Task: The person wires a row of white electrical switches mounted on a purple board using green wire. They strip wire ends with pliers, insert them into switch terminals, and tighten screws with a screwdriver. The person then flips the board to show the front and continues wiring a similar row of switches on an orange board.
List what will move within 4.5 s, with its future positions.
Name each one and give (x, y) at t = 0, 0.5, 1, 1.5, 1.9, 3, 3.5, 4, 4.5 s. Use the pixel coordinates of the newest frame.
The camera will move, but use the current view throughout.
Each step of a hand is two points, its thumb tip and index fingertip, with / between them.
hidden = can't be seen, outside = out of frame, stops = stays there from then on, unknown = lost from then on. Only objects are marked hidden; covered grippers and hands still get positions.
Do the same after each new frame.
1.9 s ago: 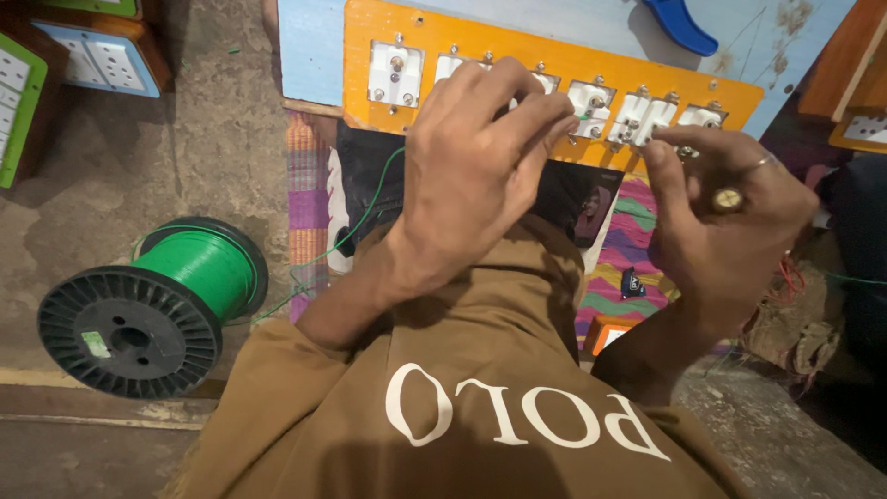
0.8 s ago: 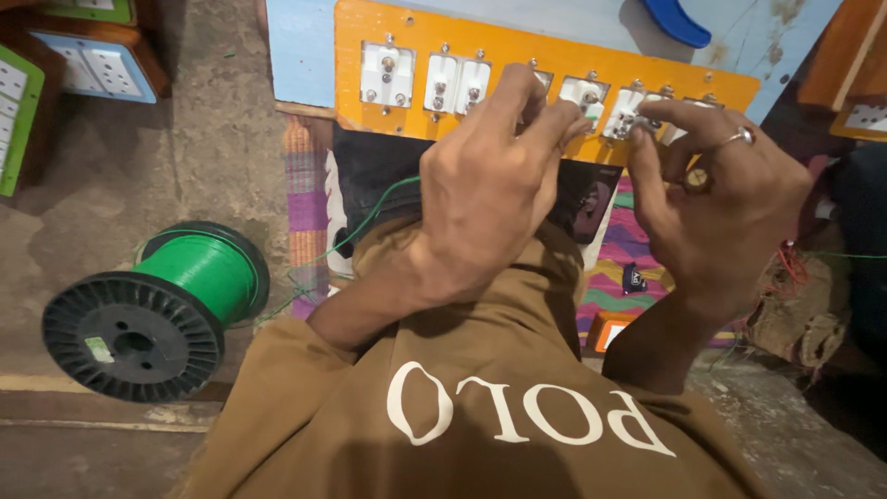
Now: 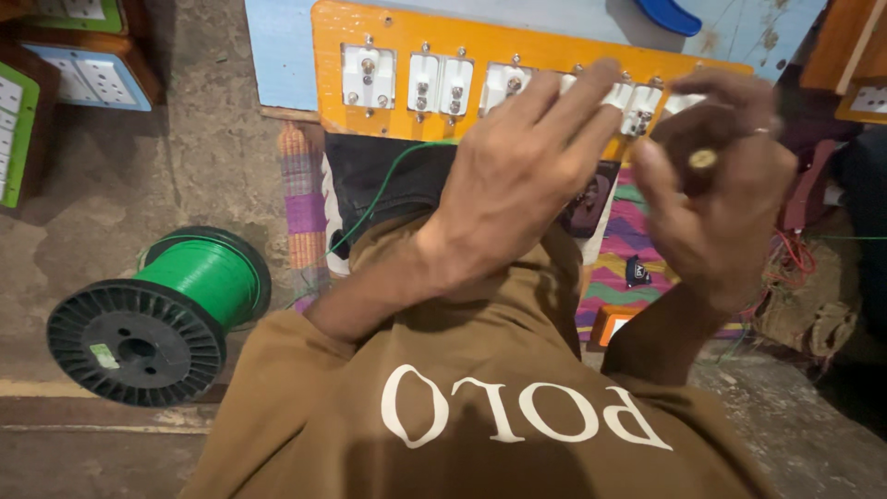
screwdriver with amber handle: (701, 159) (725, 145) (699, 150) (688, 149) (647, 131) outside (477, 2) stops
blue-handled wire stripping pliers: (665, 12) (665, 12) (665, 12) (665, 12) (665, 12) outside outside (845, 164) (434, 185)
long green spool wire: (398, 159) (401, 155) (405, 160) (404, 158) (408, 161) (422, 166) (488, 193) (306, 63) (236, 172)
left hand: (578, 150)/(597, 111) (623, 144)/(656, 89) (655, 137)/(650, 114) (655, 139)/(651, 114) (650, 138)/(649, 109) (644, 144)/(640, 102) (519, 231)/(513, 165) (388, 90)/(379, 63) (397, 98)/(382, 74)
right hand: (662, 148)/(692, 115) (802, 154)/(850, 129) (776, 199)/(785, 184) (757, 188)/(790, 163) (731, 188)/(767, 154) (744, 3)/(751, 2) outside (721, 63)/(696, 32) (423, 178)/(403, 183)

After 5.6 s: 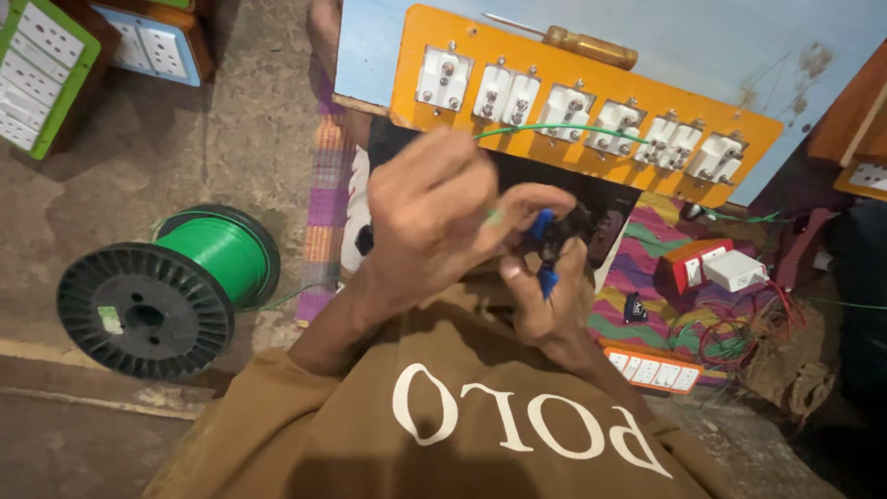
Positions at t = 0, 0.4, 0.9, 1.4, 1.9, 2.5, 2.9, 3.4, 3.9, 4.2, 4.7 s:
blue-handled wire stripping pliers: (549, 247) (663, 234) (742, 239) (737, 217) (733, 249) (722, 267) (754, 240) (726, 64) stops
long green spool wire: (308, 288) (528, 140) (418, 201) (444, 203) (447, 207) (449, 206) (447, 204) (450, 203) (448, 209) (454, 203) (454, 199)
short green wire piece: (561, 128) (609, 141) (757, 180) (729, 160) (729, 172) (713, 182) (701, 172) (764, 117) (736, 169) (712, 162) (745, 154)
left hand: (540, 205)/(479, 205) (574, 159)/(574, 130) (722, 164)/(709, 109) (726, 185)/(688, 152) (737, 186)/(678, 170) (742, 207)/(660, 181) (743, 207)/(673, 163) (722, 147)/(732, 111) (735, 181)/(756, 153) (731, 176)/(751, 146) (723, 172)/(733, 148)
right hand: (518, 265)/(539, 218) (620, 220)/(675, 191) (699, 219)/(751, 184) (691, 258)/(696, 197) (691, 274)/(698, 205) (677, 290)/(696, 219) (701, 278)/(757, 200) (824, 112)/(844, 86) (828, 127)/(838, 100) (845, 162)/(837, 121) (839, 131)/(825, 115)

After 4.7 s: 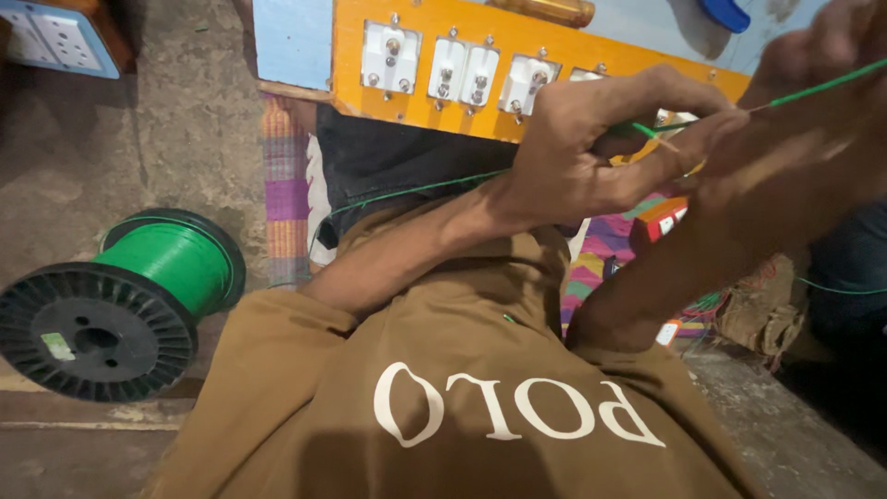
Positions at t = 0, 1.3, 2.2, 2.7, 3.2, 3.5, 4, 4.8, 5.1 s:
screwdriver with amber handle: (529, 4) (529, 4) (529, 4) (529, 4) (529, 4) (529, 4) (529, 4) (554, 0) (832, 20)
long green spool wire: (416, 186) (406, 194) (397, 196) (400, 193) (408, 191) (413, 192) (414, 194) (252, 315) (245, 306)
short green wire piece: (735, 114) (723, 146) (730, 148) (736, 184) (725, 198) (726, 193) (752, 198) (682, 118) (682, 118)
left hand: (712, 138)/(723, 109) (725, 207)/(702, 155) (707, 174)/(704, 149) (706, 180)/(744, 170) (684, 179)/(733, 183) (674, 172)/(735, 178) (692, 180)/(760, 183) (390, 132)/(396, 101) (483, 101)/(442, 84)
right hand: (839, 81)/(824, 62) (845, 75)/(831, 74) (839, 170)/(834, 155) (801, 210)/(788, 251) (753, 217)/(744, 223) (766, 228)/(792, 218) (846, 221)/(836, 211) (591, 9)/outside (744, 45)/(762, 22)

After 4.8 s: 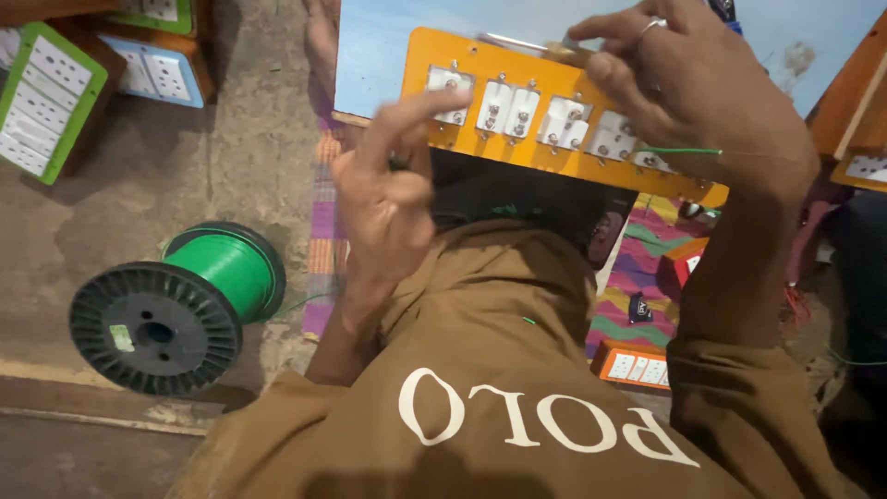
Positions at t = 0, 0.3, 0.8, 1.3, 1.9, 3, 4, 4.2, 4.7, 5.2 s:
screwdriver with amber handle: (565, 54) (792, 66) (734, 174) (657, 174) (663, 168) (618, 161) (620, 160) (621, 160) (615, 160) (610, 161)
long green spool wire: (316, 297) (307, 294) (374, 176) (384, 201) (380, 181) (492, 134) (450, 150) (449, 162) (451, 165) (469, 153)
short green wire piece: (686, 150) (686, 150) (662, 147) (605, 149) (590, 140) (557, 128) (554, 131) (555, 132) (553, 131) (544, 125)
left hand: (437, 150)/(439, 131) (509, 131)/(476, 117) (550, 102)/(497, 128) (588, 152)/(531, 125) (533, 134)/(528, 109) (498, 131)/(505, 102) (494, 121)/(483, 106) (495, 114)/(476, 109) (500, 107)/(467, 138) (501, 126)/(499, 95)
right hand: (598, 61)/(601, 36) (729, 88)/(743, 70) (703, 172)/(720, 156) (610, 161)/(629, 150) (606, 146)/(623, 134) (577, 151)/(591, 126) (574, 149)/(590, 132) (575, 153)/(588, 134) (571, 150)/(587, 133) (565, 149)/(578, 126)

